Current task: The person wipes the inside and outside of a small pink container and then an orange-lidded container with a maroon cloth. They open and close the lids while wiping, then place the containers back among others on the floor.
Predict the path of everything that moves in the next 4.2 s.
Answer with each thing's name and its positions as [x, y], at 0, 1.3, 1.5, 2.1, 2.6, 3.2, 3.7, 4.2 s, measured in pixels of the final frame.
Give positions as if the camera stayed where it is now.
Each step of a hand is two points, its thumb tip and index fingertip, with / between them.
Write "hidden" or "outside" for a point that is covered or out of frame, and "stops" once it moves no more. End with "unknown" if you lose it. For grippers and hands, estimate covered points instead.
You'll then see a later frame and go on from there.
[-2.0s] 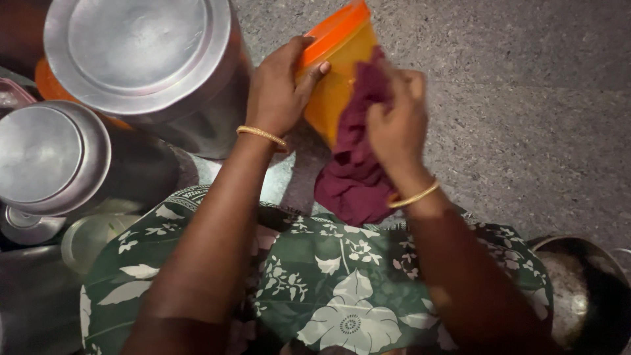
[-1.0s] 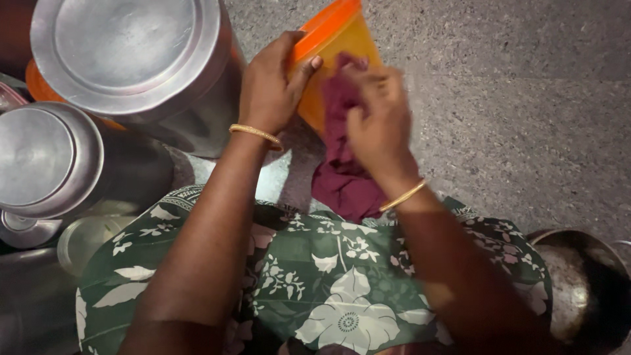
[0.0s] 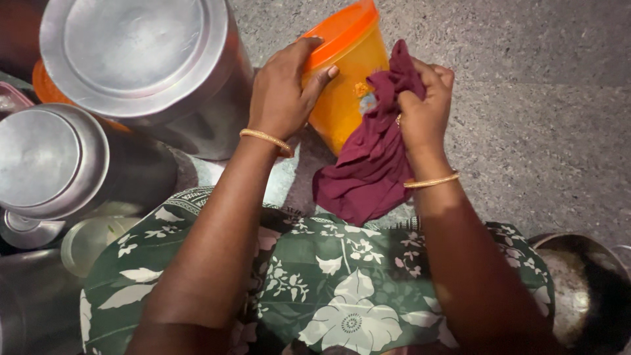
maroon cloth: [370, 153] [373, 154] [354, 154] [445, 125] [396, 129] [402, 132] [419, 129] [399, 133]
left hand: [333, 69]/[316, 41] [326, 62]/[312, 42] [326, 61]/[310, 41] [322, 63]/[308, 44] [326, 62]/[311, 41] stops
right hand: [402, 94]/[404, 64] [402, 87]/[413, 50] [382, 111]/[373, 72] [516, 65]/[550, 40] [372, 107]/[372, 79] [389, 109]/[388, 69] [354, 137]/[340, 103] [397, 105]/[389, 72]

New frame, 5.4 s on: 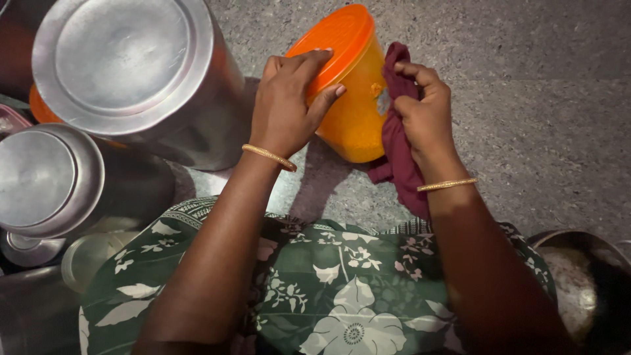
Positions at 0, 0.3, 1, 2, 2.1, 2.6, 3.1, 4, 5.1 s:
orange-lidded plastic container: [345, 84] [344, 83] [340, 74] [346, 77] [346, 76] [347, 82] [345, 76] [356, 69] [333, 83]
maroon cloth: [399, 138] [398, 138] [408, 127] [415, 126] [415, 126] [403, 139] [415, 138] [419, 137] [391, 159]
left hand: [339, 88]/[326, 54] [340, 88]/[325, 52] [326, 81]/[310, 47] [328, 87]/[320, 47] [328, 87]/[320, 46] [337, 92]/[333, 49] [334, 87]/[322, 46] [336, 114]/[323, 58] [323, 93]/[308, 43]
right hand: [397, 102]/[394, 68] [396, 102]/[391, 70] [356, 139]/[336, 124] [371, 135]/[351, 116] [372, 134]/[352, 117] [400, 107]/[397, 75] [364, 147]/[347, 127] [370, 128]/[367, 109] [382, 132]/[383, 112]

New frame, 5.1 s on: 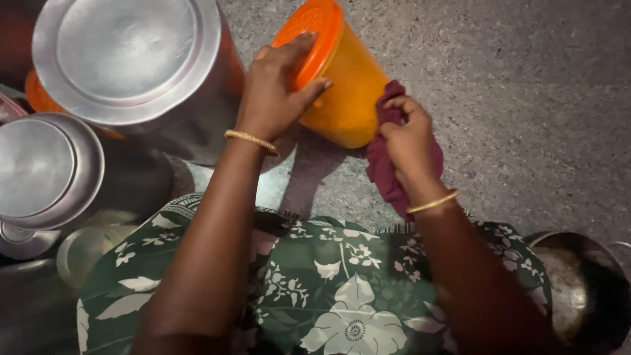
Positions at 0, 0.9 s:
right hand: [382, 126]/[383, 106] [367, 117]/[369, 101]

